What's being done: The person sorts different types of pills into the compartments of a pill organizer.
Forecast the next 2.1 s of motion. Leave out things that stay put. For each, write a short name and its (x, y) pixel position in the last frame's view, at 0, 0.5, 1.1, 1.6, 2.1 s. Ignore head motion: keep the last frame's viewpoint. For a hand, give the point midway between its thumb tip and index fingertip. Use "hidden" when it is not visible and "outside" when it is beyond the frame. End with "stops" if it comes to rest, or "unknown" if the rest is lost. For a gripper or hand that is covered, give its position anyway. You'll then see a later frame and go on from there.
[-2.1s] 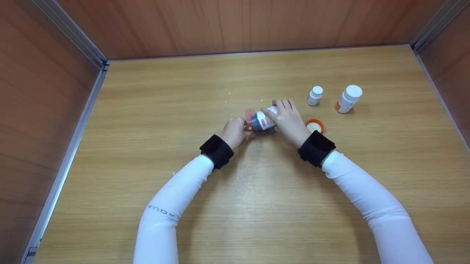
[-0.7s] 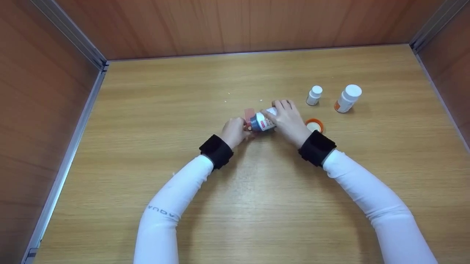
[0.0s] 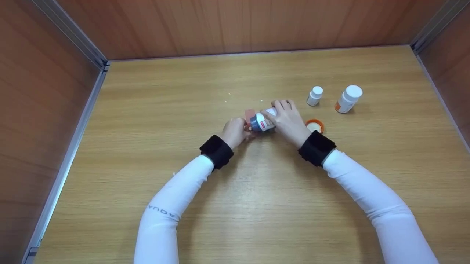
dark gray pill bottle with white label: (264, 121) (264, 120) (269, 118) (273, 124) (266, 140)
left hand: (248, 133) (247, 132) (247, 133) (247, 133) (261, 139)
right hand: (265, 118) (266, 116) (270, 119) (268, 127) (260, 139)

